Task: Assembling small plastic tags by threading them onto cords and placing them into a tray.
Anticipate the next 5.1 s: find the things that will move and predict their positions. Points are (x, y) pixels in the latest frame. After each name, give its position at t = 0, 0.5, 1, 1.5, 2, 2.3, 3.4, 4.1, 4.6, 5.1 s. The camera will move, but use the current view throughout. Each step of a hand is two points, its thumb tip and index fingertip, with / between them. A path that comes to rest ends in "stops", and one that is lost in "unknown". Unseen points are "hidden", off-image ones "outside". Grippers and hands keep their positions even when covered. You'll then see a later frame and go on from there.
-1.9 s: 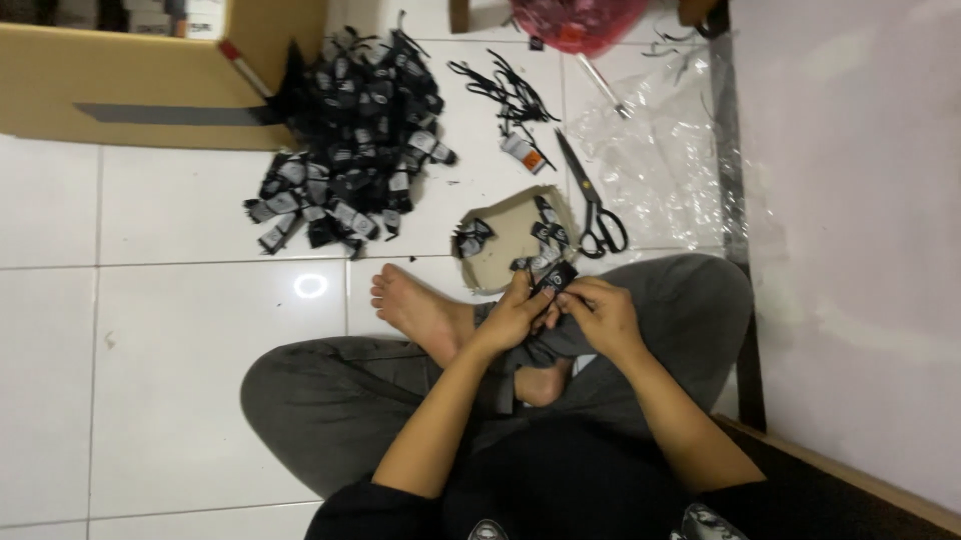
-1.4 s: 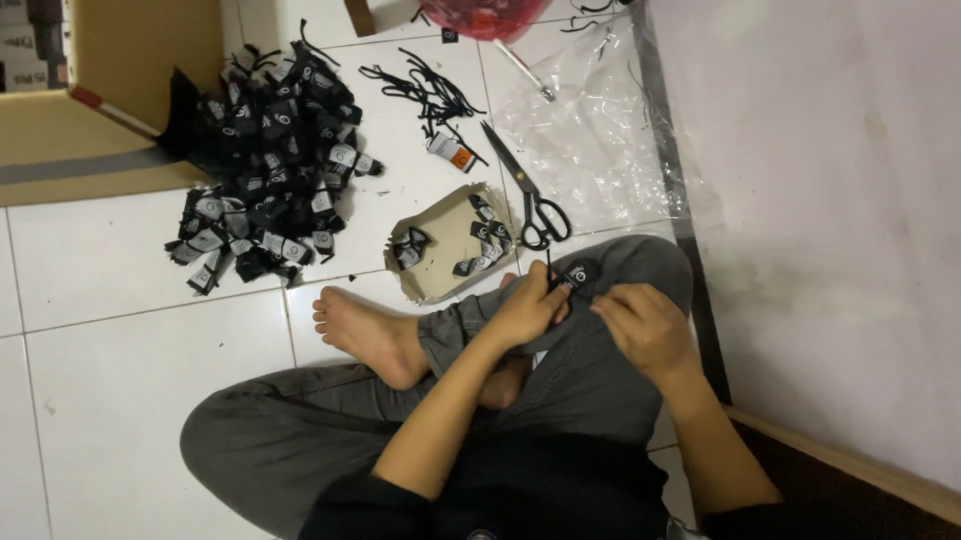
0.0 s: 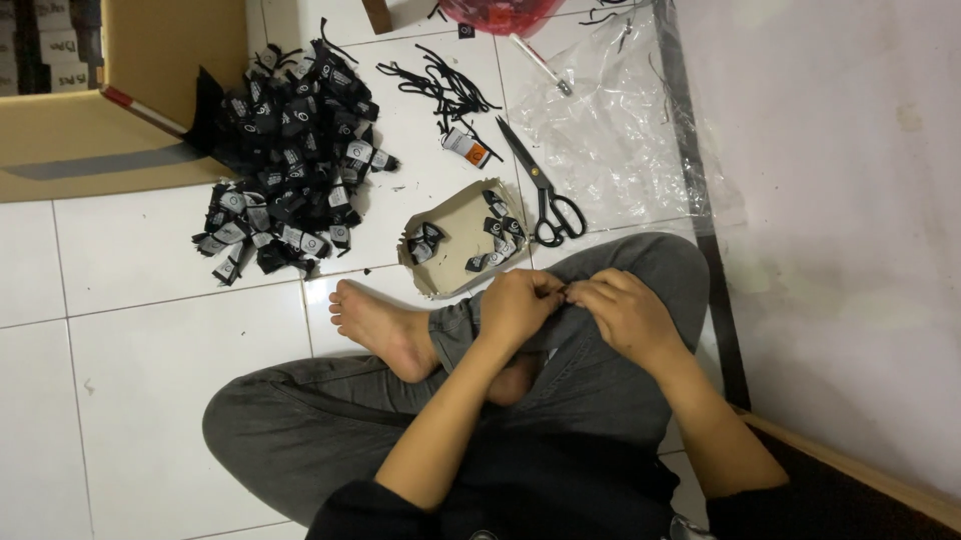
black tag with cord: (566, 294) (563, 299) (561, 303) (564, 307) (565, 314) stops
left hand: (560, 299)/(563, 291) (561, 302)/(563, 294) (557, 300)/(553, 292) (561, 305)/(555, 301) (560, 314)/(556, 310) (560, 313)/(554, 311) (553, 307)/(548, 308) (557, 308)/(557, 306) stops
right hand: (582, 299)/(571, 300) (573, 294)/(567, 286) (568, 295)/(557, 271) (569, 301)/(558, 283) (569, 308)/(560, 290) (567, 301)/(555, 297) (564, 300)/(555, 292) (566, 298)/(567, 305) stops

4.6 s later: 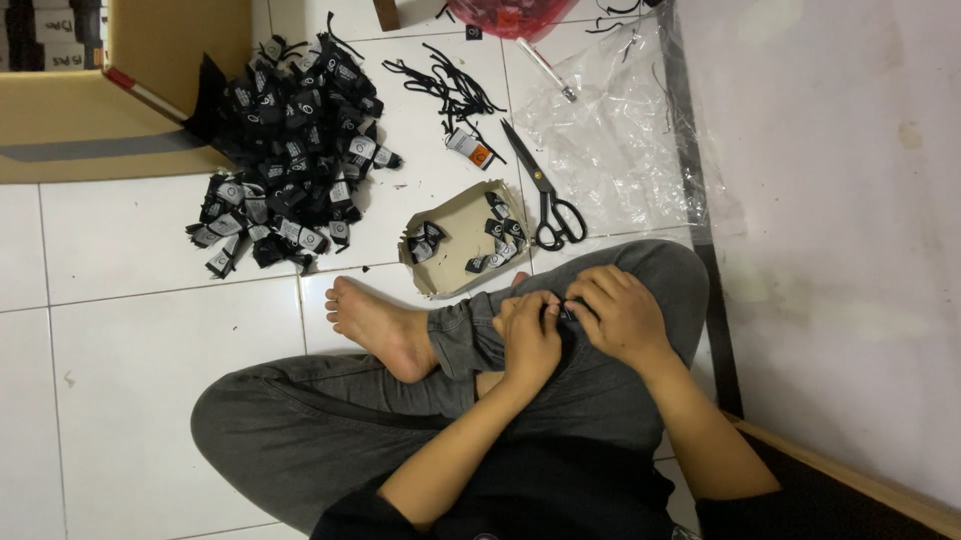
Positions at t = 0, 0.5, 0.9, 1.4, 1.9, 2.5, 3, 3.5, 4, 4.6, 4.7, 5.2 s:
black tag with cord: (568, 315) (566, 317) (567, 317) (567, 313) (570, 306) (567, 309) (566, 311) (560, 313) (556, 331) (556, 323) (556, 327) (551, 332)
left hand: (554, 309)/(558, 309) (558, 306)/(562, 309) (558, 307)/(561, 307) (557, 309)/(558, 307) (551, 319)/(552, 321) (551, 318)/(548, 320) (548, 320)/(546, 322) (553, 317)/(552, 323) (556, 329)/(560, 324) (551, 320)/(555, 316) stops
right hand: (571, 303)/(570, 298) (570, 306)/(573, 304) (572, 307)/(574, 303) (575, 301)/(575, 301) (586, 291)/(591, 298) (574, 318)/(581, 312) (586, 299)/(576, 307) (588, 303)/(574, 311) (561, 318)/(559, 322) (556, 319)/(550, 299) (558, 321)/(552, 300) (558, 316)/(542, 310)

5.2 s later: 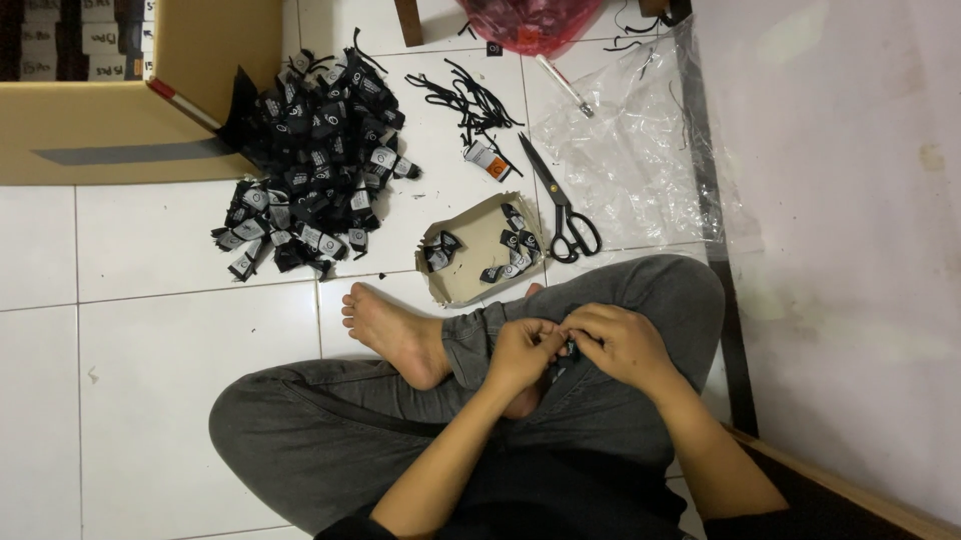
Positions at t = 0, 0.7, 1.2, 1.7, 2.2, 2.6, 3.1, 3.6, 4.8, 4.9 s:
black tag with cord: (568, 345) (569, 334) (572, 332) (575, 321) (583, 326) (559, 310) (513, 356) (494, 322) hidden hidden
left hand: (565, 335)/(566, 336) (563, 329)/(564, 325) (564, 330)/(571, 327) (563, 335)/(566, 331) (572, 345)/(571, 337) (565, 325)/(560, 320) (516, 358)/(513, 348) (482, 336)/(478, 324) (316, 251)/(309, 242) (384, 297)/(368, 282)
right hand: (575, 329)/(558, 323) (574, 328)/(572, 326) (576, 331)/(572, 326) (591, 317)/(585, 321) (597, 302)/(595, 314) (580, 314)/(578, 320) (498, 351)/(513, 308) (482, 318)/(490, 287) (510, 289)/(512, 272) (513, 286)/(513, 270)

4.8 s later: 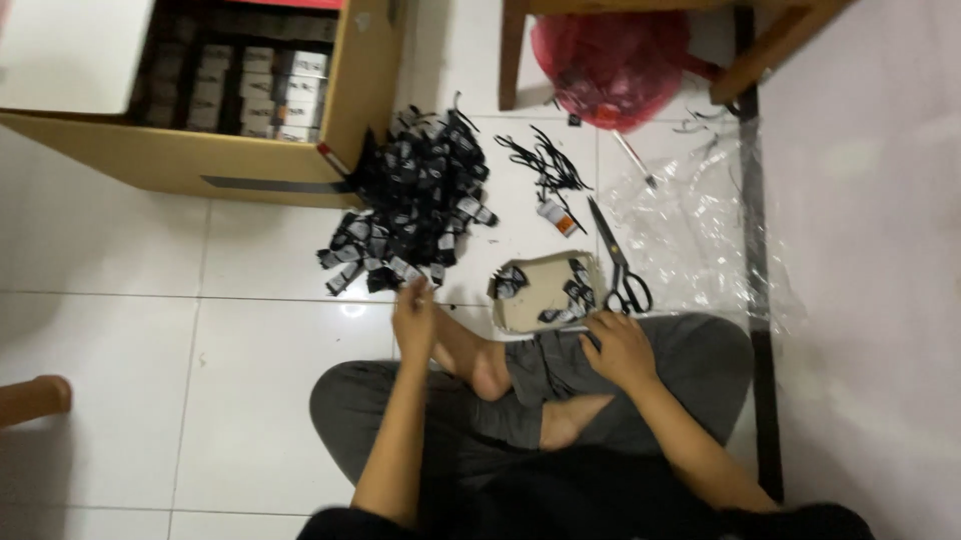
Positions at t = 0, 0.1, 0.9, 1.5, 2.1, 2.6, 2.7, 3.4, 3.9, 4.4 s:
black and grey tag: hidden hidden hidden hidden hidden (578, 302) (575, 308) (569, 326) (546, 333) (537, 326)
small bunch of printed labels: hidden hidden (524, 295) (554, 297) (547, 301) (536, 293) stops
left hand: (429, 288)/(420, 278) (474, 331)/(461, 316) (505, 351)/(493, 340) (504, 354)/(493, 343) (504, 356)/(493, 343) (505, 359)/(492, 344) (505, 358)/(492, 343) (526, 362)/(512, 329) (547, 342)/(543, 327) (540, 339)/(538, 319)
right hand: (581, 339)/(584, 324) (583, 336)/(585, 321) (539, 307)/(539, 289) (565, 311)/(563, 298) (559, 315)/(559, 294) (577, 308)/(567, 295) (575, 308)/(569, 301) (573, 318)/(568, 317) (553, 337)/(559, 311) (571, 307)/(564, 294)

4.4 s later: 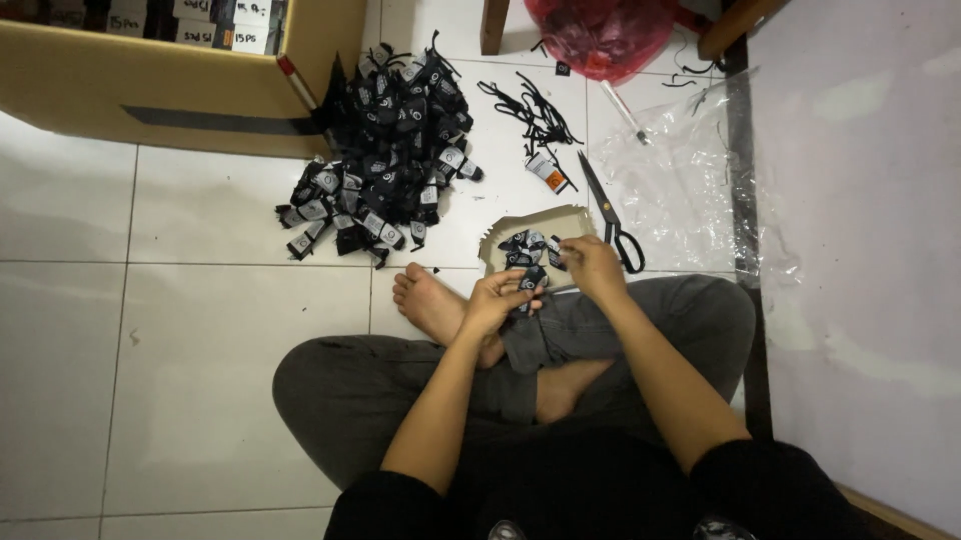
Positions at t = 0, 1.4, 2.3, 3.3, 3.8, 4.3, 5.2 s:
black and grey tag: (532, 280) (522, 267) (522, 268) (522, 282) (523, 280) (514, 281) (508, 280)
left hand: (536, 294)/(532, 273) (518, 280)/(520, 268) (514, 276)/(514, 263) (518, 270)/(514, 270) (517, 271)/(514, 271) (509, 266)/(505, 264) (510, 274)/(508, 273)
right hand: (566, 260)/(558, 246) (528, 274)/(534, 268) (526, 282)/(528, 275) (526, 291)/(527, 284) (526, 292)/(527, 286) (540, 275)/(538, 271) (550, 255)/(550, 251)

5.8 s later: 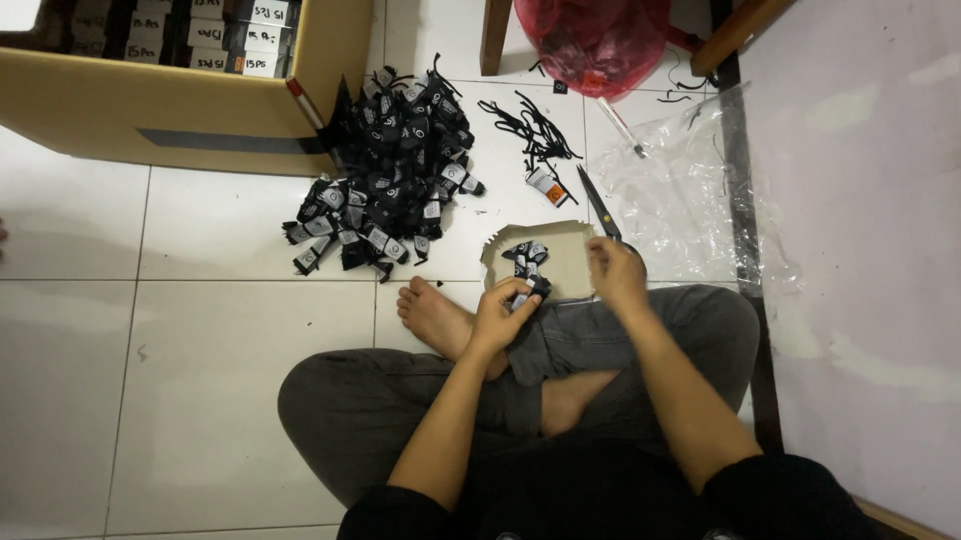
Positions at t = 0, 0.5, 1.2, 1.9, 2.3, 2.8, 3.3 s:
shallow cardboard tray: (541, 262) (540, 259) (520, 266) stops
black scissors: (610, 226) (610, 226) (610, 226) (608, 233) (602, 232) (618, 237) (664, 229)
right hand: (592, 259)/(588, 248) (594, 264)/(600, 237) (553, 280)/(550, 273) (613, 277)/(623, 247) (609, 261)/(622, 228) (641, 275)/(627, 243) (682, 272)/(666, 207)

